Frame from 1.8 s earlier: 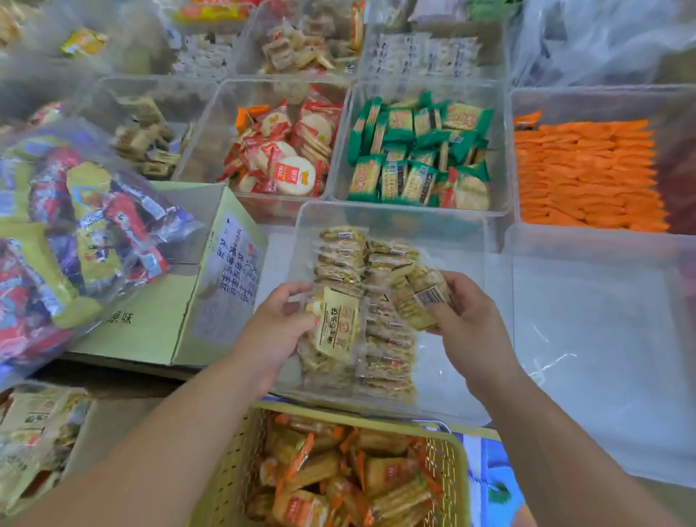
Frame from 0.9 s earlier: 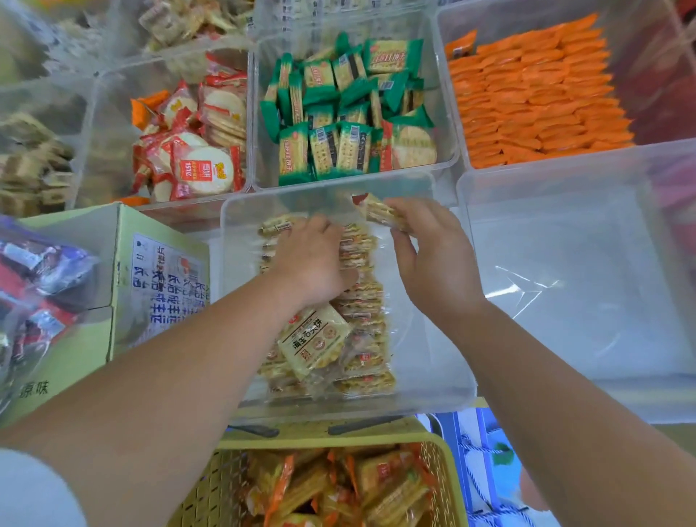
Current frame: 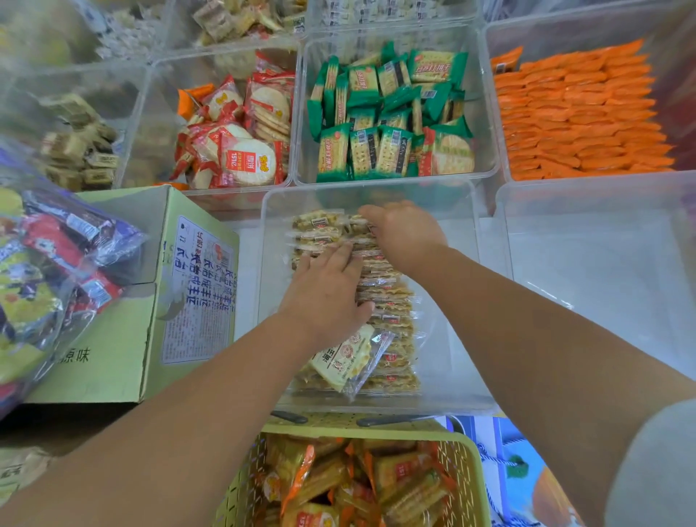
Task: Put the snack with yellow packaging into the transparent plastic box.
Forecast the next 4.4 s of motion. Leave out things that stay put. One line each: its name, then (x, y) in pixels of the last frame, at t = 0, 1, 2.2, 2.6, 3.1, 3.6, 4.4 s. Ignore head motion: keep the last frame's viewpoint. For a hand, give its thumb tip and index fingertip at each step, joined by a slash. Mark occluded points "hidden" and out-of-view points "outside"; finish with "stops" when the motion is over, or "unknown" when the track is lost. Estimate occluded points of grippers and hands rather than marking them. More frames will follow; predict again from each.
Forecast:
yellow snack packet: (361, 223) (368, 215) (374, 215) (378, 220) (371, 220) (379, 218) (379, 218)
left hand: (373, 297)/(359, 246) (341, 300)/(256, 242) (342, 304)/(259, 241) (343, 304)/(260, 241) (343, 305)/(259, 242) (340, 304)/(258, 243) (295, 324)/(289, 280)
right hand: (384, 228)/(360, 206) (365, 196)/(400, 220) (365, 202)/(404, 223) (364, 212)/(413, 219) (350, 235)/(396, 226) (412, 229)/(423, 242) (334, 325)/(359, 282)

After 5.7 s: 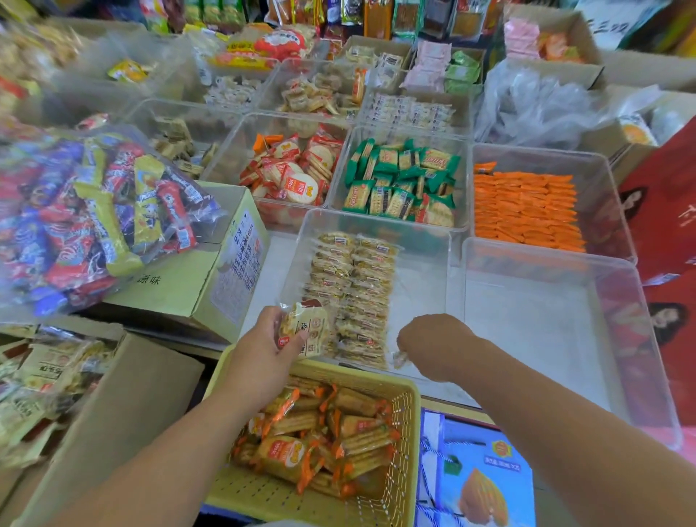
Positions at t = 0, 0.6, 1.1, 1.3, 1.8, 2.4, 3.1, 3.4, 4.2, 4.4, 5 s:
yellow snack packet: (307, 327) (308, 329) (306, 324) (297, 305) (369, 296) (403, 335) (387, 361) (388, 361) hidden hidden hidden
yellow snack packet: (400, 358) (388, 363) (385, 369) (388, 360) (396, 359) (396, 359) hidden hidden hidden hidden hidden
left hand: (303, 328)/(285, 314) (304, 330)/(291, 318) (305, 319)/(296, 317) (287, 299)/(287, 297) (374, 351)/(374, 292) (352, 349)/(320, 300) (351, 366)/(300, 363) (351, 366)/(302, 356) (15, 477)/(4, 452) outside outside
right hand: (431, 347)/(423, 355) (410, 360)/(417, 370) (398, 368)/(405, 380) (380, 347)/(407, 359) (353, 306)/(351, 292) (431, 324)/(423, 331) (394, 363)/(401, 366) (400, 360)/(400, 354) (58, 463)/(75, 422) outside outside/(44, 475)

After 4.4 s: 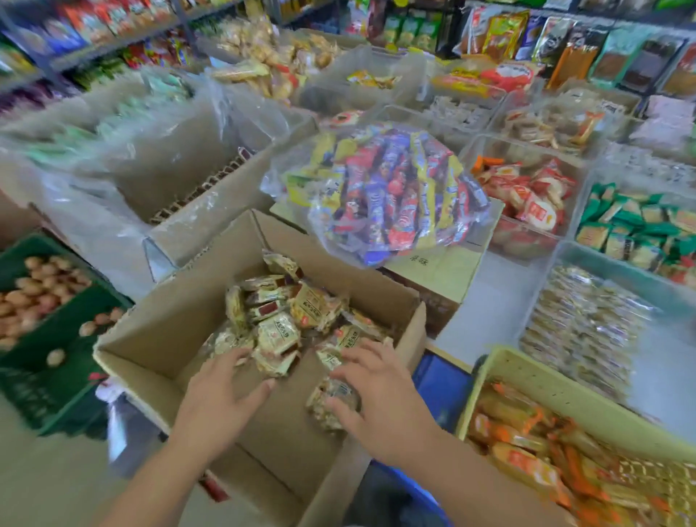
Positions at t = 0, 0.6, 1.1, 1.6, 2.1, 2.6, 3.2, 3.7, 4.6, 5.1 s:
yellow snack packet: (277, 334) (277, 334) (260, 326) (289, 352) (293, 364) (282, 353) (460, 457) (640, 453) (671, 439) (671, 447)
yellow snack packet: hidden hidden hidden hidden hidden (266, 384) (460, 511) outside (689, 493) (693, 501)
left hand: (273, 381)/(251, 350) (256, 314)/(252, 292) (234, 333)/(240, 317) (285, 340)/(279, 329) (297, 354)/(281, 348) (269, 341)/(272, 339) (399, 389)/(438, 405) (618, 432)/(586, 439) (671, 408)/(645, 406) (673, 404)/(665, 415)
right hand: (325, 395)/(327, 368) (306, 388)/(336, 392) (316, 387)/(336, 396) (317, 386)/(336, 391) (319, 389)/(337, 400) (303, 393)/(325, 340) (505, 488)/(474, 431) (685, 459)/(660, 432) outside outside

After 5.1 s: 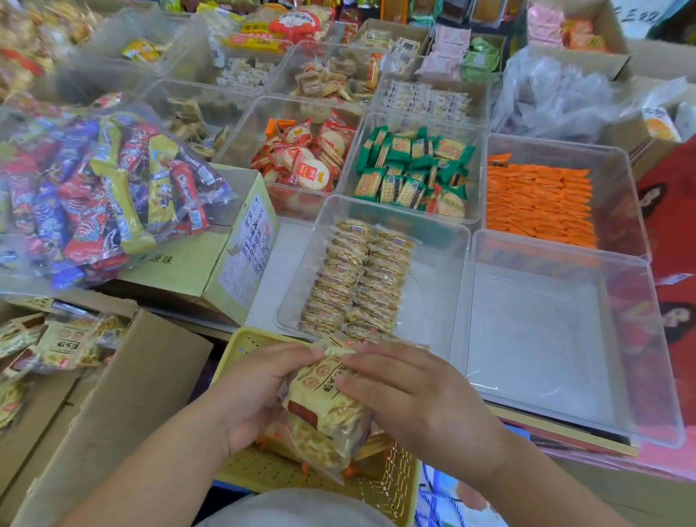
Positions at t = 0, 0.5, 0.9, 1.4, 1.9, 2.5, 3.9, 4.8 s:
yellow snack packet: (324, 393) (416, 313) (403, 334) (396, 343) (410, 343) stops
yellow snack packet: (324, 442) (310, 379) (298, 383) (294, 380) (312, 385) (416, 333) (401, 322) hidden
yellow snack packet: hidden (297, 327) (284, 332) (275, 327) (301, 325) (279, 335) (275, 327) (396, 327)
left hand: (325, 352)/(337, 360) (285, 326)/(295, 332) (272, 335)/(284, 340) (271, 347)/(270, 346) (284, 345)/(287, 337) (274, 339)/(284, 335) (266, 338)/(276, 331) (340, 310)/(338, 292)
right hand: (361, 392)/(343, 369) (449, 306)/(430, 307) (430, 327)/(426, 333) (426, 344)/(420, 349) (343, 368)/(336, 337) (438, 303)/(445, 312) (425, 328)/(417, 331) (405, 338)/(411, 326)

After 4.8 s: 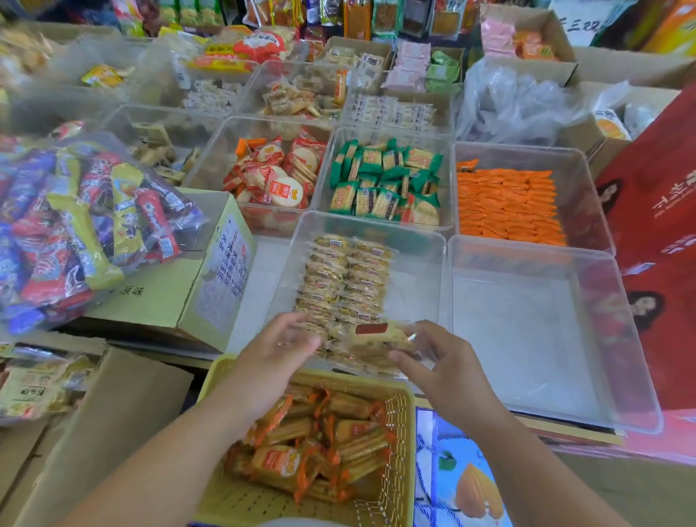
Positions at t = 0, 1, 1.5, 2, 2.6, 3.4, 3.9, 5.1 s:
yellow snack packet: (378, 342) (402, 316) (397, 328) (392, 328) hidden hidden hidden hidden
bunch of yellow snack packets: hidden hidden hidden hidden (21, 441) (116, 411) (121, 401) (115, 390)
left hand: (319, 331)/(318, 312) (293, 340)/(287, 324) (292, 340)/(286, 326) (290, 345)/(285, 322) outside (93, 397)/(95, 416) (109, 404)/(108, 399) (116, 412)/(102, 377)
right hand: (388, 353)/(393, 340) (423, 303)/(409, 304) (418, 324)/(411, 325) (394, 321)/(394, 324) (58, 454)/(69, 421) (46, 466)/(40, 432) (39, 465)/(38, 428) (54, 456)/(46, 421)

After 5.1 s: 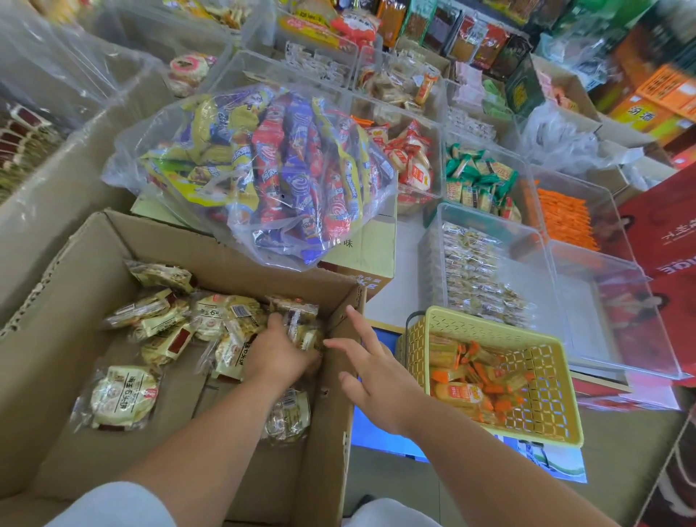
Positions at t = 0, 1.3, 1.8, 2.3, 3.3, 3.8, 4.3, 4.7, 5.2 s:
yellow snack packet: hidden hidden (658, 376) (607, 385) (518, 273) (495, 287) (519, 273) (554, 270) (554, 270)
bunch of yellow snack packets: (301, 331) (600, 394) (591, 363) (578, 340) (478, 278) (482, 283) (484, 282) (506, 284) (500, 288)
left hand: (316, 349)/(281, 319) (637, 401)/(559, 361) (623, 367)/(591, 331) (581, 349)/(583, 312) (474, 279)/(475, 261) (484, 285)/(474, 263) (482, 279)/(474, 260) (525, 305)/(500, 270) (488, 292)/(491, 262)
right hand: (342, 373)/(325, 345) (634, 392)/(605, 364) (621, 361)/(606, 358) (593, 363)/(569, 365) (533, 271)/(517, 270) (512, 289)/(493, 285) (512, 271)/(505, 271) (522, 267)/(491, 273) (513, 286)/(507, 286)

